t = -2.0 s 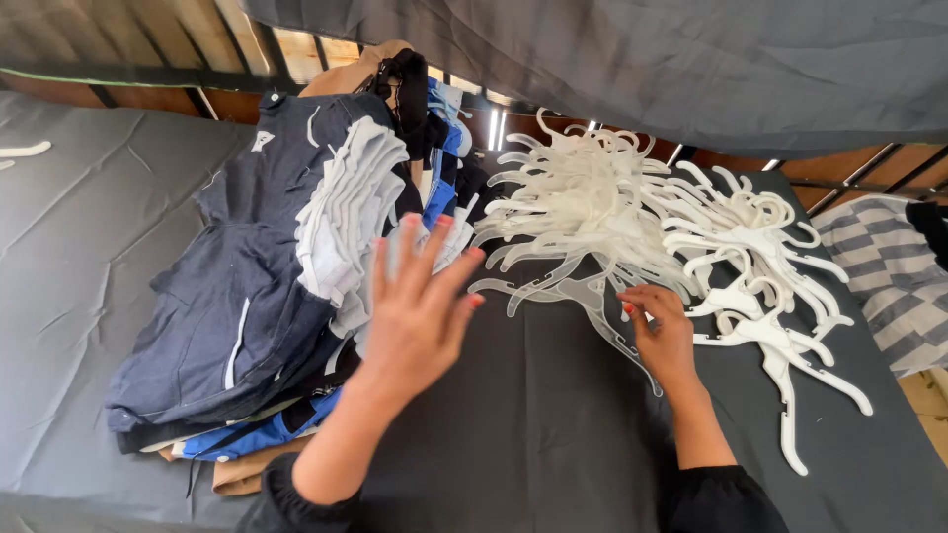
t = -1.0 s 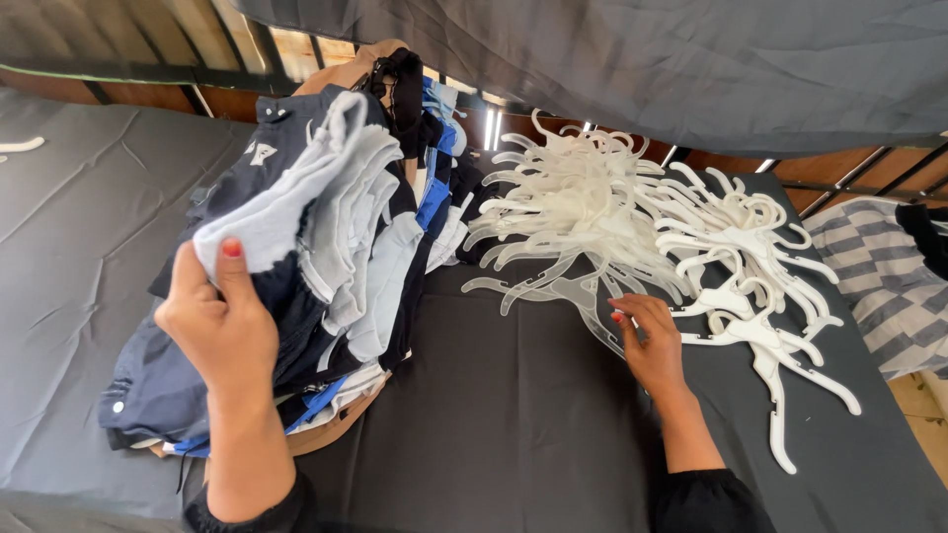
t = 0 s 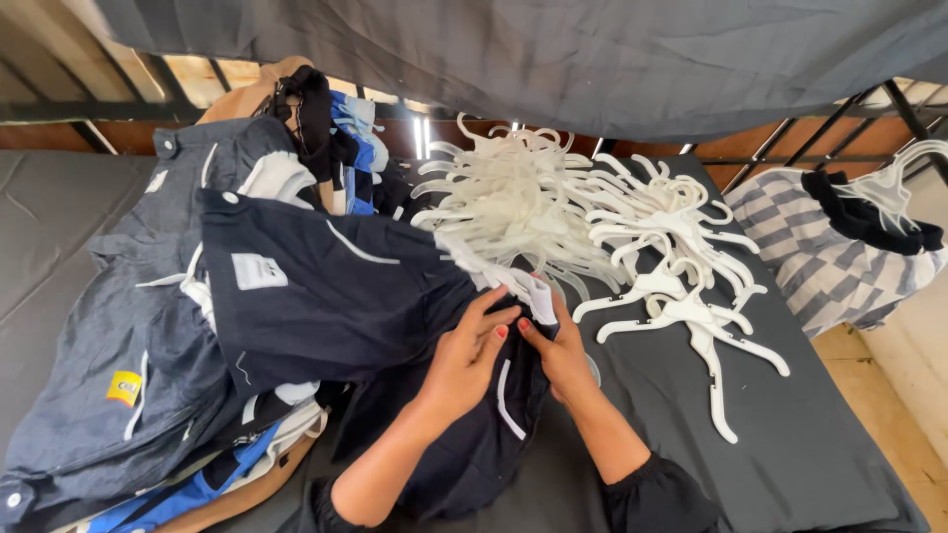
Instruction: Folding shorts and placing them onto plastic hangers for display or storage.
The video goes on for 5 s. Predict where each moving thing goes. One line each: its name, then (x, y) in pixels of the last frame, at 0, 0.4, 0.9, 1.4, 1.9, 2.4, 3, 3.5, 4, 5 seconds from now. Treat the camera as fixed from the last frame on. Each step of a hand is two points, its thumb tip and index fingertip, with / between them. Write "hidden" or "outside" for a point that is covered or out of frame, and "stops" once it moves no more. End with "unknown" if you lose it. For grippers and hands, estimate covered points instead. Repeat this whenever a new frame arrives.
navy shorts with white waistband: (400, 311) (445, 335) (466, 334) (504, 321) (546, 386) (490, 399) (489, 386) stops
left hand: (499, 331)/(505, 286) (408, 256)/(396, 212) (407, 248)/(401, 217) (408, 220)/(398, 226) (337, 290)/(332, 300) (449, 375)/(433, 307) (467, 391)/(439, 321) (453, 369)/(443, 323) (456, 365)/(445, 319) (472, 417)/(478, 350)
right hand: (516, 313)/(537, 277) (533, 311)/(547, 282) (544, 316)/(552, 298) (606, 295)/(613, 280) (748, 291)/(746, 257) (527, 332)/(538, 292) (485, 343)/(480, 332) (487, 320)/(486, 320) (469, 488)/(445, 494) (509, 420)/(499, 367)

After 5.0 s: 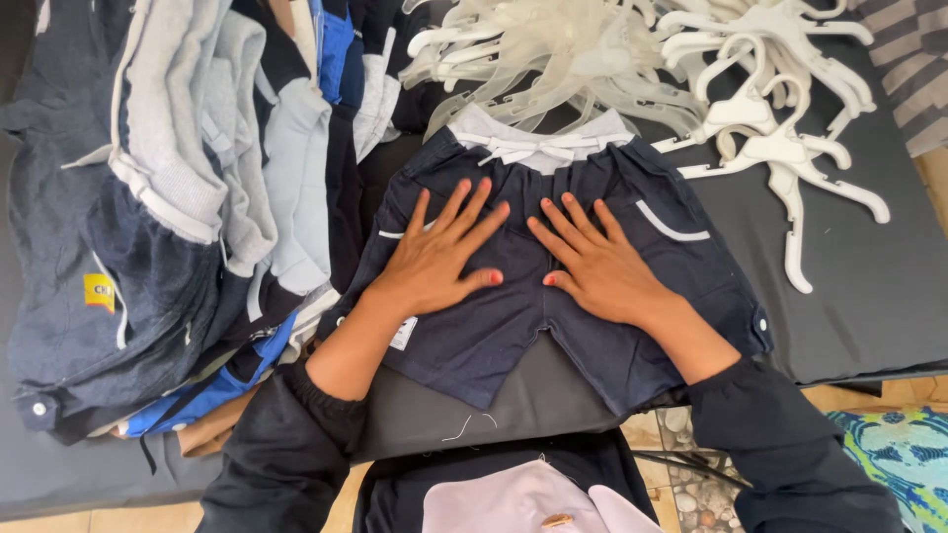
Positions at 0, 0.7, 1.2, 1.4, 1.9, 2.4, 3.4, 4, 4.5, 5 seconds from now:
left hand: (503, 278)/(507, 205) (517, 280)/(520, 223) (532, 340)/(536, 270) (530, 337)/(536, 269) (531, 335)/(535, 269) (536, 338)/(541, 265) (530, 235)/(528, 180) (525, 336)/(532, 259) (455, 288)/(448, 243) (504, 245)/(520, 219)
right hand: (543, 280)/(531, 224) (592, 257)/(588, 205) (542, 331)/(536, 268) (625, 281)/(629, 226) (560, 323)/(559, 266) (594, 276)/(619, 213) (545, 209)/(545, 160) (537, 284)/(543, 218) (663, 251)/(685, 207) (695, 220)/(690, 193)

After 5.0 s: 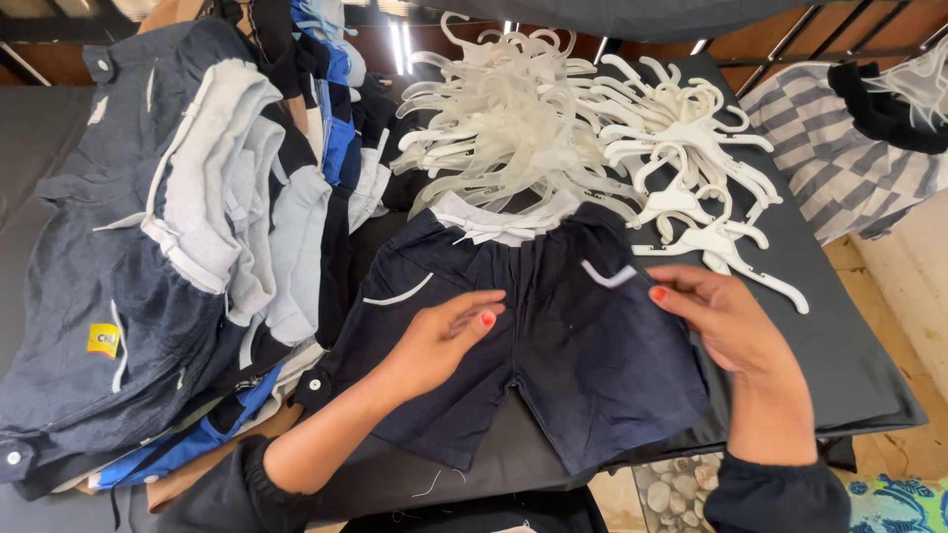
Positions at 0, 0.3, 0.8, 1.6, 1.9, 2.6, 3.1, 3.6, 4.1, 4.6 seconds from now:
navy shorts with white waistband: (526, 326) (486, 351) (440, 347) (440, 347) (440, 347) (449, 339) (500, 346) (501, 308) (498, 339) (498, 339)
left hand: (490, 315)/(504, 293) (493, 278)/(480, 254) (417, 296)/(438, 246) (459, 286)/(461, 245) (451, 286)/(446, 243) (410, 275)/(409, 213) (470, 331)/(499, 277) (433, 257)/(448, 251) (472, 310)/(495, 278) (503, 347)/(495, 283)
right hand: (657, 297)/(651, 273) (492, 352)/(478, 314) (521, 298)/(505, 281) (478, 375)/(441, 350) (483, 314)/(479, 266) (526, 260)/(514, 237) (515, 276)/(540, 219) (579, 261)/(598, 204) (482, 366)/(483, 299) (509, 312)/(489, 295)

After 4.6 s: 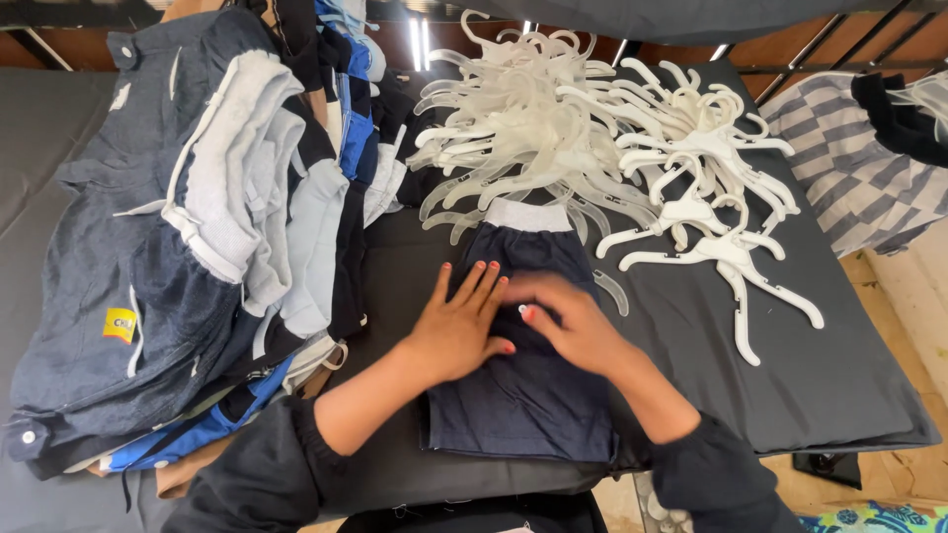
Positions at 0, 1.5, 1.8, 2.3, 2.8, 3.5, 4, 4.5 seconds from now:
navy shorts with white waistband: (521, 355) (504, 353) (493, 328) (498, 319) (522, 344) (518, 337) (518, 338) (526, 340)
translucent plastic hanger: hidden hidden hidden hidden hidden (583, 146) (620, 127) (678, 91)
left hand: (511, 348)/(505, 283) (493, 246)/(477, 224) (443, 233)/(439, 211) (399, 207)/(408, 189) (437, 243)/(423, 229) (454, 236)/(459, 215) (454, 234)/(459, 220) (464, 238)/(470, 225)
right hand: (520, 313)/(500, 295) (496, 329)/(478, 296) (570, 306)/(584, 282) (620, 287)/(622, 262) (646, 255)/(648, 241) (591, 175)/(601, 148) (621, 131)/(635, 132) (695, 111)/(699, 100)

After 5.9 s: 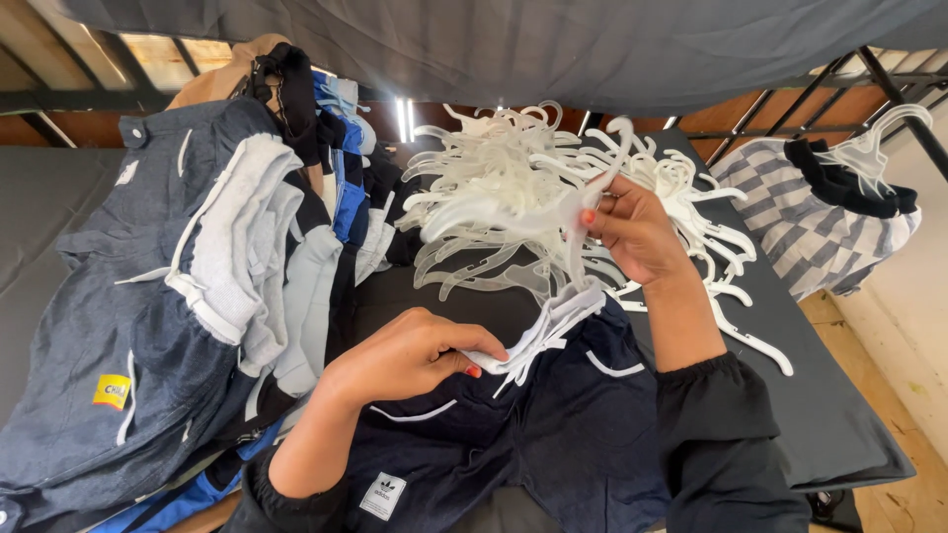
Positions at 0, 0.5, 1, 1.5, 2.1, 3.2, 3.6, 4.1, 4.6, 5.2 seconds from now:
navy shorts with white waistband: (526, 415) (524, 421) (527, 420) (530, 355) (525, 350) (523, 358) (515, 361) (525, 359) (517, 360) (526, 361)
translucent plastic hanger: (563, 212) (560, 266) (576, 269) (638, 222) (647, 230) (572, 261) (532, 266) (544, 258) (548, 259) (554, 257)
left hand: (479, 368)/(503, 361) (478, 362)/(503, 356) (473, 345)/(496, 337) (439, 281)/(450, 259) (424, 279)/(440, 244) (447, 279)/(459, 255) (457, 286)/(469, 261) (465, 306)/(461, 292) (439, 279)/(450, 295) (466, 284)/(470, 275)
right hand: (587, 218)/(587, 192) (580, 271)/(585, 252) (586, 276)/(590, 263) (654, 227)/(672, 203) (671, 236)/(689, 224) (587, 266)/(594, 251) (542, 276)/(548, 259) (555, 256)/(572, 245) (564, 260)/(570, 247) (570, 251)/(582, 249)

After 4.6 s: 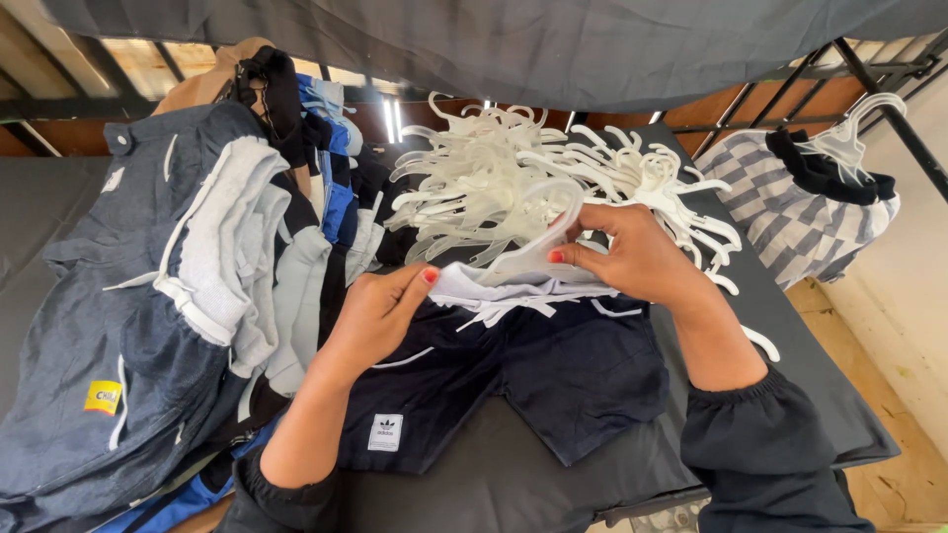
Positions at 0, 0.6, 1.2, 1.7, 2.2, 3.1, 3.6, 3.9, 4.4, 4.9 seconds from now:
navy shorts with white waistband: (507, 355) (515, 356) (505, 356) (498, 350) (553, 269) (533, 321) stops
translucent plastic hanger: (533, 255) (539, 252) (539, 250) (540, 239) (639, 125) (546, 207) stops
left hand: (428, 278)/(439, 293) (455, 282)/(459, 273) (445, 288)/(447, 276) (433, 287)/(430, 280) (403, 299)/(393, 241) (441, 307)/(459, 272) (456, 315)/(469, 288) (427, 276)/(437, 251) (434, 280)/(443, 261) (461, 304)/(451, 272)
right hand: (551, 255)/(556, 242) (557, 246)/(568, 244) (553, 246)/(564, 242) (610, 312)/(587, 225) (696, 198)/(690, 182) (531, 266)/(549, 233) (467, 466)/(452, 474) (445, 344)/(460, 294) (455, 336)/(443, 324) (501, 391)/(491, 390)

